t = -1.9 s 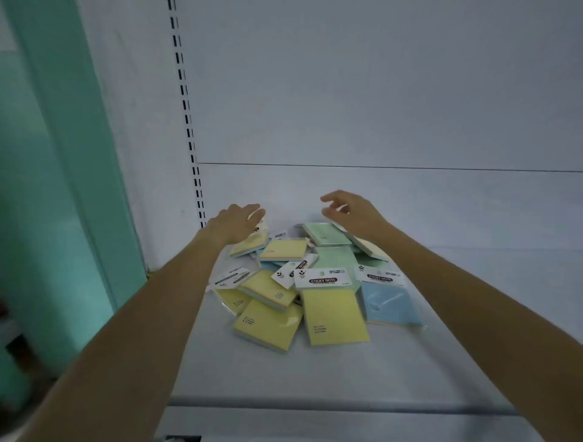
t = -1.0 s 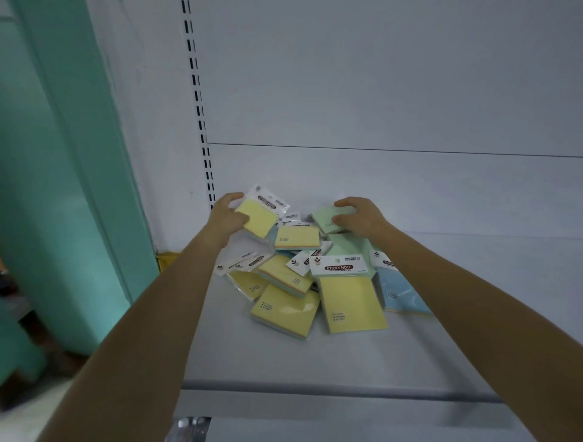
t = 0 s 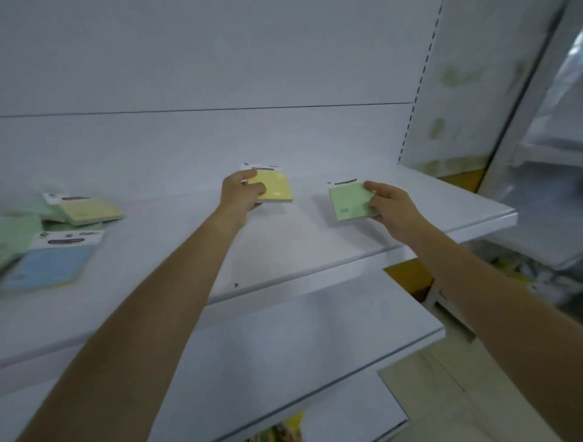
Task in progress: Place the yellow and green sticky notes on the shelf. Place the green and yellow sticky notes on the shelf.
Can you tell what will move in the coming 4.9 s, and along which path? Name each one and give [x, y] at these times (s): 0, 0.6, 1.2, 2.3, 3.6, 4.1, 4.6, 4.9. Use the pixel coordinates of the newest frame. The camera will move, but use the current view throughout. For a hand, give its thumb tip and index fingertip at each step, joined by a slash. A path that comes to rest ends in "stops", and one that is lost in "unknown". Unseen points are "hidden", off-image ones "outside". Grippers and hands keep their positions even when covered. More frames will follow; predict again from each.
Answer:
yellow sticky note pack: [271, 185] [348, 164] [368, 176] [361, 176] stops
green sticky note pack: [351, 200] [409, 165] [403, 170] [412, 171] stops
yellow sticky note pack: [88, 211] [88, 211] [88, 211] [88, 211] [79, 208] [96, 207] [194, 189] [295, 191]
green sticky note pack: [27, 205] [27, 205] [27, 205] [27, 205] [27, 205] [35, 202] [131, 177] [228, 179]
left hand: [264, 188]/[258, 172] [344, 167]/[334, 157] [369, 174]/[354, 173] [345, 164]/[331, 155] outside [19, 198]/[30, 183] [112, 179]/[108, 166] [216, 179]/[207, 165]
right hand: [370, 202]/[363, 187] [425, 166]/[417, 156] [410, 167]/[405, 164] [383, 166]/[377, 155] [66, 218]/[88, 200] [116, 202]/[105, 188] [216, 189]/[207, 173] [317, 190]/[305, 175]

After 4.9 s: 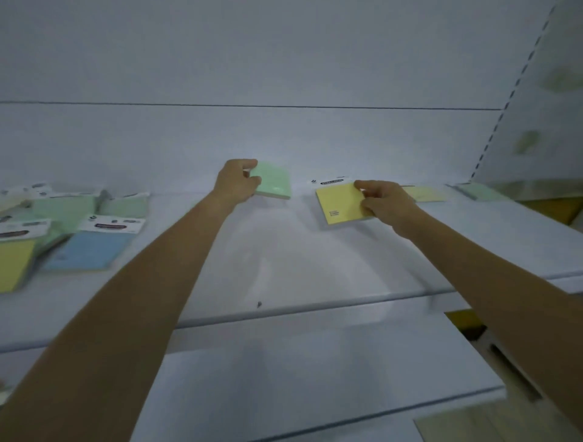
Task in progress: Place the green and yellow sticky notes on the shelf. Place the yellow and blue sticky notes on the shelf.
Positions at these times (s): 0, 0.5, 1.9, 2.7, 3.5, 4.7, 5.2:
yellow sticky note pack: [343, 202] [438, 192] [418, 189] stops
green sticky note pack: [271, 180] [349, 181] [388, 165] [484, 183] hidden hidden hidden
yellow sticky note pack: [13, 261] [13, 261] [13, 261] [13, 261] [13, 261] [13, 261] outside
left hand: [259, 180]/[252, 164] [339, 180]/[331, 166] [380, 167]/[371, 154] [481, 196]/[476, 191] [496, 218]/[484, 201] outside outside
right hand: [368, 204]/[356, 185] [467, 193]/[454, 176] [431, 168]/[427, 158] [511, 188]/[501, 182] [477, 174]/[469, 164] [80, 256]/[97, 219] [89, 252]/[101, 220]

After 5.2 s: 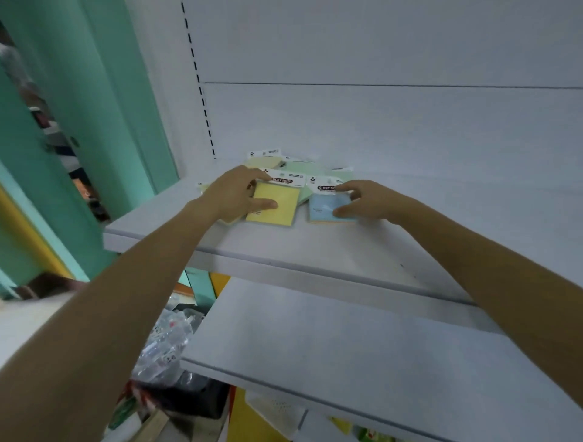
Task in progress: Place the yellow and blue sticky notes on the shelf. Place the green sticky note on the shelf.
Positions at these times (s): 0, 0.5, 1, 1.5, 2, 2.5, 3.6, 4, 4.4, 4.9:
yellow sticky note pack: [275, 201] [308, 188] [491, 205] [573, 211] [559, 191] outside outside stops
blue sticky note pack: [328, 205] [384, 205] outside outside outside stops
left hand: [277, 203]/[270, 177] [306, 185]/[300, 159] [477, 199]/[477, 174] [565, 206]/[546, 183] [549, 186]/[536, 163] outside outside outside [498, 189]/[476, 167] [309, 181]/[297, 163]
right hand: [332, 212]/[335, 187] [395, 212]/[400, 190] outside outside outside outside outside outside [558, 259]/[531, 225] [368, 197]/[363, 182]

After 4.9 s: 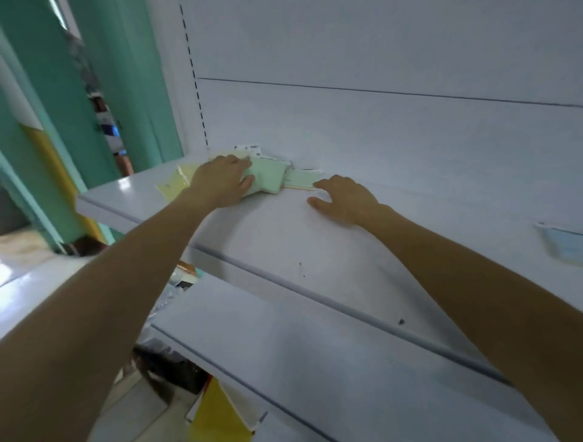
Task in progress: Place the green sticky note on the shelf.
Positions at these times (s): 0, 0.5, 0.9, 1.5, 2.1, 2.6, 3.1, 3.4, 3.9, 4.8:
green sticky note pack: [268, 174] [272, 175] [279, 169] [333, 171] [581, 256] outside outside outside outside hidden
green sticky note pack: [302, 179] [299, 178] [314, 179] [389, 218] outside outside outside outside outside outside
left hand: [252, 175]/[249, 158] [272, 173]/[268, 152] [276, 172]/[277, 145] [321, 163]/[327, 151] [563, 239]/[557, 218] outside outside outside outside outside
right hand: [309, 198]/[314, 183] [295, 179]/[308, 170] [312, 185]/[324, 167] [393, 221]/[408, 213] outside outside outside outside outside outside

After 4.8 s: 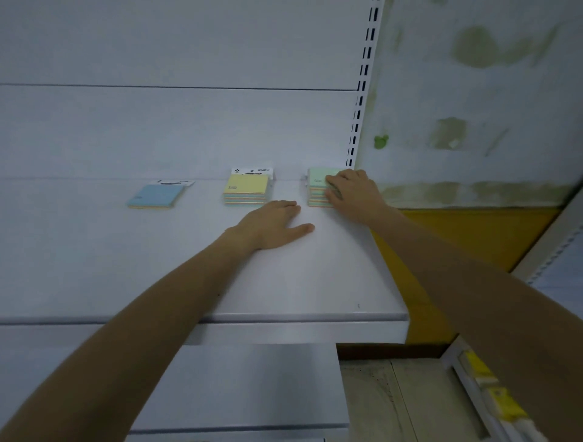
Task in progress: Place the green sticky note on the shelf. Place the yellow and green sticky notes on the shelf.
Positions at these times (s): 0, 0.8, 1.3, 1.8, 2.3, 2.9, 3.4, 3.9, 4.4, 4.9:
yellow sticky note pack: hidden hidden hidden hidden outside outside outside outside [89, 212] [223, 172]
green sticky note pack: outside outside outside outside outside outside outside outside [91, 261] [255, 220]
left hand: [311, 226]/[298, 210] [49, 237]/[65, 216] outside outside outside outside outside outside [11, 212]/[38, 184] [181, 172]/[197, 159]
right hand: [328, 189]/[329, 178] [104, 208]/[104, 185] outside outside outside outside outside outside [119, 276]/[140, 240] [279, 235]/[289, 206]

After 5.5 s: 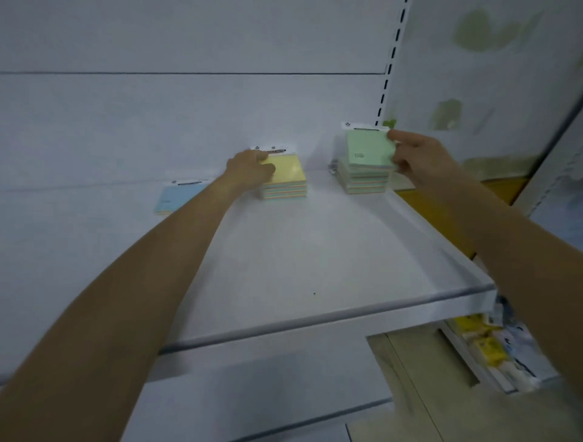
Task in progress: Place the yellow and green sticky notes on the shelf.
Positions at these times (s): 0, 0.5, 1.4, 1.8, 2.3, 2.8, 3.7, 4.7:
green sticky note pack: [369, 148] [363, 156] [354, 164] stops
left hand: [279, 171]/[270, 162] [343, 217]/[343, 201] [334, 221]/[327, 203] [205, 229]/[205, 205] outside outside outside outside
right hand: [391, 159]/[385, 140] [386, 154]/[378, 144] [345, 175]/[347, 148] [210, 179]/[204, 149] outside outside outside outside

